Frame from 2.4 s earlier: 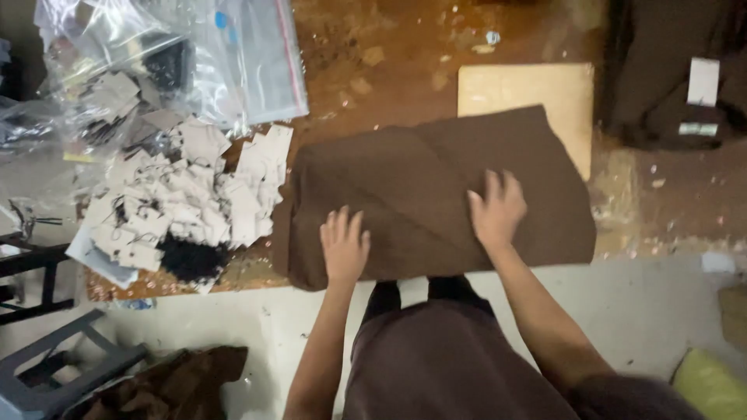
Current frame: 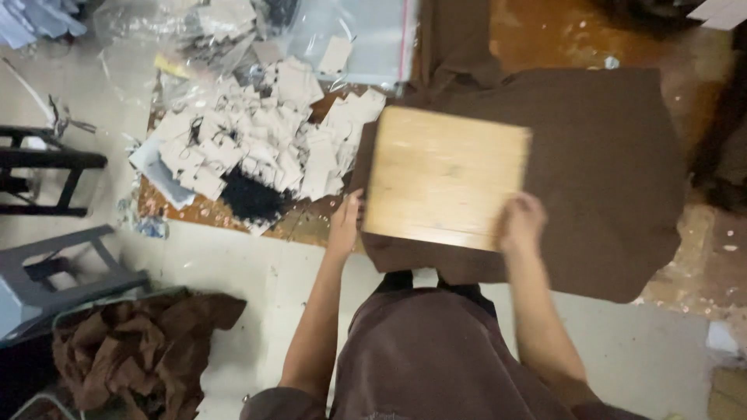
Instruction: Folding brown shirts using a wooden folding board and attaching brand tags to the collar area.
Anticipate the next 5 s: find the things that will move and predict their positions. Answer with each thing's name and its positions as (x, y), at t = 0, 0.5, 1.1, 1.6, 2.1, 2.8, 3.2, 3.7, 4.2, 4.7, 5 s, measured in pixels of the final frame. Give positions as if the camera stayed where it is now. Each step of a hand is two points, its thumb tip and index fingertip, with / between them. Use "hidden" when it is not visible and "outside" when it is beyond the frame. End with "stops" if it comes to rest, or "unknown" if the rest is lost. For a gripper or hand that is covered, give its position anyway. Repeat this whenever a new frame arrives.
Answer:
brown button-up shirt: (543, 181) (543, 181) (556, 230) (578, 198) (574, 174) (608, 133) (597, 111) (560, 154) (531, 169) (554, 169) (538, 187)
wooden folding board: (446, 178) (372, 161) stops
left hand: (360, 200)/(362, 191) (342, 219)/(330, 210) (389, 276)/(374, 262) (373, 230)/(359, 219) (422, 220)/(405, 222) (418, 159)/(412, 156) (458, 58)/(447, 57) (428, 172)/(422, 150) (423, 180)/(413, 161) (437, 188)/(446, 185) (424, 187)/(416, 196)
right hand: (514, 201)/(523, 199) (518, 254)/(531, 247) (585, 306)/(582, 296) (592, 260)/(606, 253) (426, 299)/(424, 253) (657, 198)/(652, 170) (622, 78)/(631, 53) (610, 211)/(620, 203) (447, 65)/(456, 61) (490, 208)/(482, 200) (471, 153)/(492, 126)

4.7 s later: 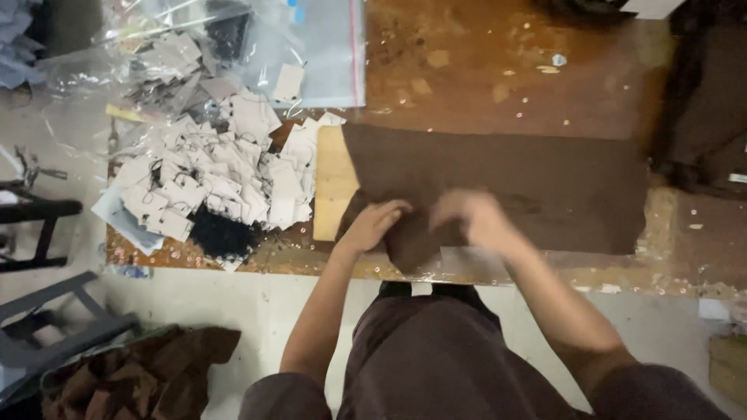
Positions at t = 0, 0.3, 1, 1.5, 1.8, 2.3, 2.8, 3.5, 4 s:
brown button-up shirt: (490, 187) (487, 194) (482, 191) (456, 186) (457, 184) (438, 184) (425, 181) (412, 180) (434, 190)
wooden folding board: (334, 184) (334, 184) (334, 184) (334, 184) (334, 184) (334, 184) (334, 184) (335, 178) (487, 228)
left hand: (395, 207)/(406, 201) (385, 205)/(380, 214) (495, 208)/(478, 189) (643, 268)/(632, 231) (606, 256)/(602, 236) (564, 256)/(548, 252) (490, 241)/(491, 233) (355, 232)/(346, 244) (449, 282)/(447, 272)
right hand: (445, 224)/(436, 217) (428, 166)/(446, 137) (593, 179)/(604, 152) (621, 167)/(635, 141) (610, 172)/(604, 152) (609, 208)/(587, 201) (481, 184)/(469, 188) (388, 146)/(388, 129) (493, 169)/(484, 171)

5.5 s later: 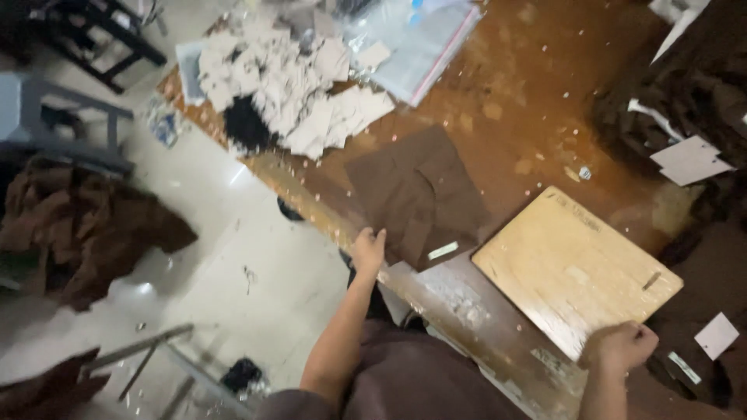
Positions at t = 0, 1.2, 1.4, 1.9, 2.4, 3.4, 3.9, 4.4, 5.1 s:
wooden folding board: (575, 271) (537, 218) stops
white paper brand tag: hidden (375, 93) (368, 87) (391, 210) (408, 240) (448, 293) hidden hidden (419, 285)
left hand: (381, 226)/(376, 237) (376, 95)/(373, 86) (371, 93)/(373, 89) (395, 209)/(400, 205) (404, 243)/(412, 237) (417, 254)/(415, 255) (415, 248)/(415, 247) (400, 221)/(402, 221) (410, 253)/(423, 239)
right hand: (634, 323)/(627, 332) (382, 176)/(405, 158) (383, 179)/(404, 161) (400, 207)/(401, 192) (490, 243)/(484, 254) (420, 267)/(411, 268) (412, 268)/(415, 255) (434, 279)/(431, 268) (424, 264)/(424, 263)

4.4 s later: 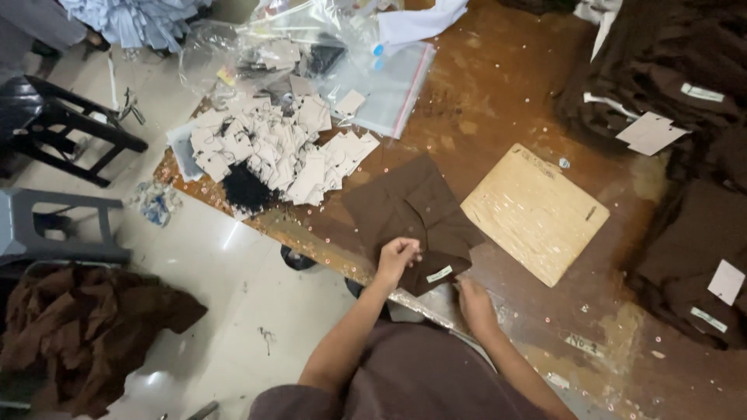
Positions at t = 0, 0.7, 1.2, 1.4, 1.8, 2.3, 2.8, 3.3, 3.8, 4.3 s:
white paper brand tag: hidden (447, 302) (434, 306) stops
left hand: (416, 245)/(418, 245) (434, 273)/(443, 257) stops
right hand: (460, 293)/(455, 283) (447, 281)/(447, 280) (438, 273)/(437, 271) stops

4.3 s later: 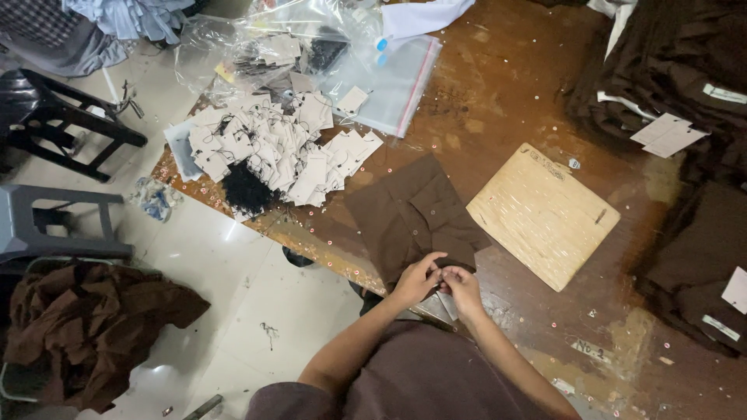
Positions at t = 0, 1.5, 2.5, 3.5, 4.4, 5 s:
brown button-up shirt: (414, 219) (417, 221) (429, 181) (427, 200) (514, 42) (514, 42)
white paper brand tag: (434, 307) (449, 288) (427, 194) (418, 222) (511, 47) (511, 47)
left hand: (438, 273)/(445, 257) (429, 273)/(427, 264) (405, 231)/(408, 208) (406, 214)/(395, 191) (470, 88)/(473, 71) (335, 323)/(325, 308)
right hand: (443, 274)/(442, 271) (441, 291)/(460, 282) (449, 249)/(451, 219) (453, 209)/(459, 212) (493, 110)/(512, 92) (346, 324)/(327, 301)

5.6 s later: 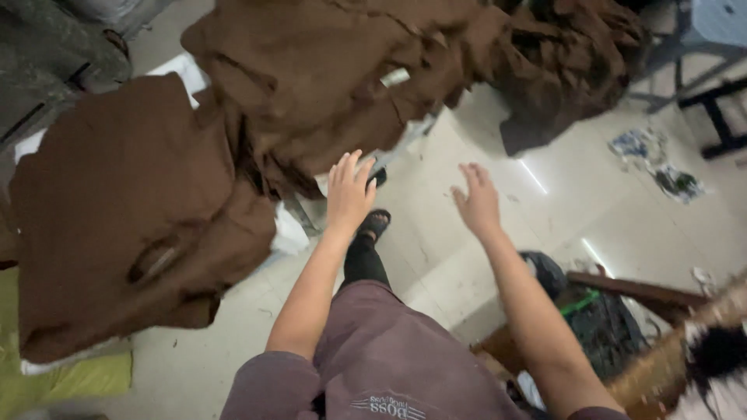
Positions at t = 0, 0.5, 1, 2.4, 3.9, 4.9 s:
brown button-up shirt: (333, 64) outside outside outside outside outside
left hand: (372, 181)/(371, 160) (332, 96)/(331, 73) (364, 27)/(366, 20) outside outside outside
right hand: (456, 190)/(462, 166) (473, 7)/outside outside/(601, 2) unknown

